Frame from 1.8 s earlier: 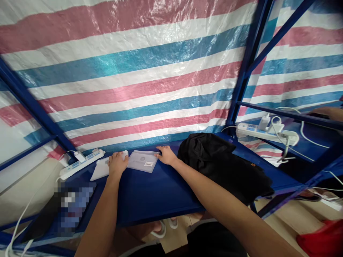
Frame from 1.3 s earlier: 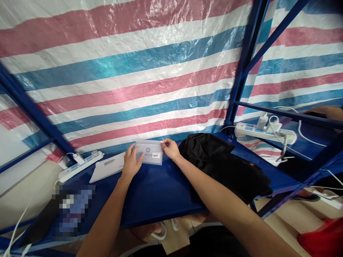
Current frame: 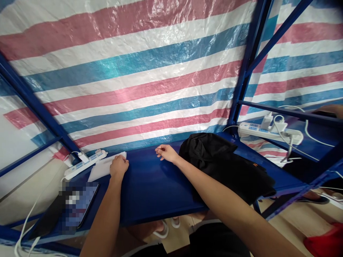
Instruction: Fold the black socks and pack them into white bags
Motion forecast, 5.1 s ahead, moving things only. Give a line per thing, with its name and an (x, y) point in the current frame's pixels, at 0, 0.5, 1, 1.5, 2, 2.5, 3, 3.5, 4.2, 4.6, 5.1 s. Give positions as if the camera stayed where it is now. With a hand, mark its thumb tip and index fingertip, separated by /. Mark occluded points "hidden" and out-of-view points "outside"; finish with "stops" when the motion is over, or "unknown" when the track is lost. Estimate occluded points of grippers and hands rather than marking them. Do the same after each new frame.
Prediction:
black sock: (219, 163) (218, 163) (205, 171) (145, 188) (150, 188) (154, 183) (159, 193) (154, 169) (155, 172) (159, 153) (161, 159)
left hand: (126, 161)/(125, 160) (158, 152)/(161, 147) (185, 145)/(191, 139) (113, 219)/(130, 196) (121, 195)/(124, 189) (138, 178)/(137, 175) (156, 232)/(161, 211) (150, 165)/(150, 167) (153, 166)/(155, 159) (154, 159)/(158, 156) (159, 161)/(158, 159)
right hand: (155, 151)/(156, 152) (177, 153)/(183, 144) (195, 145)/(183, 138) (170, 231)/(156, 201) (174, 182)/(177, 185) (175, 164)/(172, 160) (145, 178)/(146, 166) (156, 150)/(152, 161) (156, 165)/(154, 162) (163, 158)/(159, 155) (162, 160)/(163, 155)

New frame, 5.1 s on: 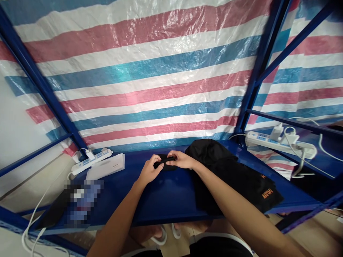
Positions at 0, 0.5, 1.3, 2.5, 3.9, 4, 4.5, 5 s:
white translucent logo bag: (107, 166) (107, 166) (107, 166) (107, 166) (141, 151) (154, 150) (158, 153) (157, 155)
left hand: (163, 164)/(162, 162) (161, 161)/(162, 158) (163, 164)/(164, 160) (160, 157)/(162, 154) (142, 155)/(144, 152) (148, 158)/(149, 156) (153, 159)/(155, 153) (152, 157)/(152, 153)
right hand: (166, 164)/(167, 159) (169, 162)/(169, 155) (169, 165)/(165, 160) (166, 158)/(164, 159) (166, 171)/(162, 158) (166, 171)/(162, 158) (165, 168)/(160, 157) (167, 166)/(160, 156)

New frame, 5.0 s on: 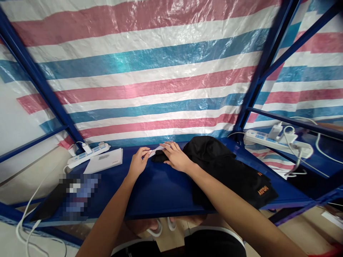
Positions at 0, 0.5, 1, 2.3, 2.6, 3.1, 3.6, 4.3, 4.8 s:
white translucent logo bag: (155, 150) (153, 149) (153, 146) (147, 148) (151, 149) (155, 156) (157, 159) (155, 158) (154, 154)
black sock: (159, 157) (156, 160) (165, 151) (172, 143) (167, 138) (159, 147) (157, 151) (154, 153) hidden
left hand: (150, 152)/(151, 148) (152, 155)/(155, 154) (143, 149)/(143, 147) (138, 154)/(140, 145) (144, 154)/(148, 146) (150, 159)/(154, 146) (152, 159)/(155, 144) (143, 153)/(148, 147) (157, 156)/(159, 155)
right hand: (165, 162)/(158, 151) (159, 165)/(154, 155) (170, 155)/(166, 145) (174, 148)/(175, 141) (169, 145)/(170, 138) (162, 153)/(164, 148) (165, 156)/(161, 148) (165, 156)/(164, 150) (163, 155)/(163, 156)

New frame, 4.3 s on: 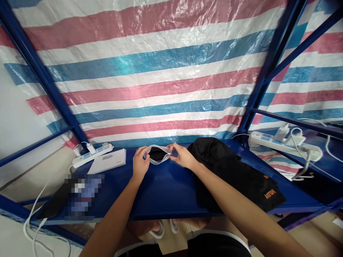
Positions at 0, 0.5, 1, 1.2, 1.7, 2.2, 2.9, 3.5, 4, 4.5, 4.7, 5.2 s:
white translucent logo bag: (158, 158) (157, 155) (161, 152) (162, 152) (161, 153) (162, 152) (167, 142) (141, 152) (86, 168) (88, 170) (78, 168) (78, 168)
stack of white bags: (108, 161) (108, 161) (108, 161) (108, 161) (111, 160) (120, 158) (145, 160) stops
left hand: (146, 153)/(151, 148) (160, 157)/(163, 156) (141, 149)/(142, 147) (128, 151)/(128, 150) (111, 154)/(103, 154) (124, 154)/(110, 152) (144, 156)/(132, 149) (130, 147)/(136, 145) (73, 162)/(76, 160) (90, 159)/(93, 153) (114, 160)/(118, 153) (156, 172)/(154, 158)
right hand: (168, 157)/(167, 151) (166, 156)/(166, 157) (174, 144)/(177, 147) (175, 144)/(178, 147) (174, 146)/(178, 148) (173, 146)/(177, 147) (178, 140)/(179, 141) (169, 149)/(167, 150) (163, 159)/(162, 159) (158, 173)/(155, 170) (157, 175)/(154, 170) (159, 167)/(156, 169)

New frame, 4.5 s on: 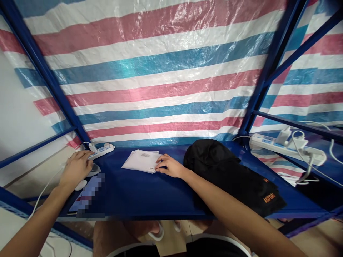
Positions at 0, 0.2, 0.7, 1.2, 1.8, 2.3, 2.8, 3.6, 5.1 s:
white translucent logo bag: (88, 169) (79, 167) stops
stack of white bags: (141, 161) (141, 161) (141, 161) (137, 158) (123, 156) (125, 159) stops
black sock: (228, 173) (228, 173) (228, 173) (228, 173) (228, 173) (228, 173) (217, 181) (162, 198) (150, 189)
white translucent labeled bag: (142, 160) (142, 160) (146, 157) (155, 148) (159, 171) (149, 161) (131, 152) (124, 155) (124, 155)
left hand: (91, 159)/(94, 153) (113, 160)/(118, 154) (155, 172)/(153, 159) (155, 168)/(160, 166) (141, 159)/(145, 155) (139, 157)/(138, 152) (134, 156)/(135, 144) (127, 223)/(148, 205) (141, 181)/(140, 181)
right hand: (156, 173)/(154, 171) (155, 175)/(153, 171) (157, 167)/(155, 170) (173, 143)/(174, 148) (165, 153)/(171, 158) (164, 152)/(165, 149) (197, 153)/(190, 148) (199, 230)/(181, 219) (160, 166)/(165, 162)

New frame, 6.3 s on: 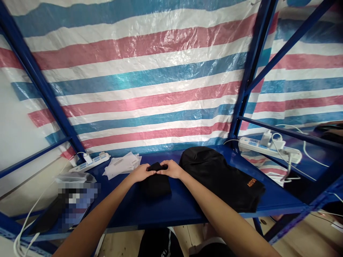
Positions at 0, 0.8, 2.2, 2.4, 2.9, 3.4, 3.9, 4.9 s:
black sock: (156, 181) (160, 161) (162, 167) (161, 167) (162, 170) (162, 168) (157, 167) (155, 172)
white translucent labeled bag: (121, 163) (121, 163) (121, 163) (121, 163) (121, 163) (121, 163) (121, 163) (148, 161)
left hand: (157, 171)/(151, 172) (159, 168)/(161, 166) (158, 165)/(159, 163) (162, 172)/(161, 165) (159, 165)/(159, 168) (160, 167)/(161, 165) (146, 160)/(146, 157) (138, 156)/(140, 161)
right hand: (157, 173)/(158, 169) (165, 168)/(165, 166) (162, 164)/(166, 166) (164, 164)/(162, 163) (164, 170)/(162, 168) (161, 173)/(159, 162) (161, 175)/(158, 162) (160, 179)/(157, 166)

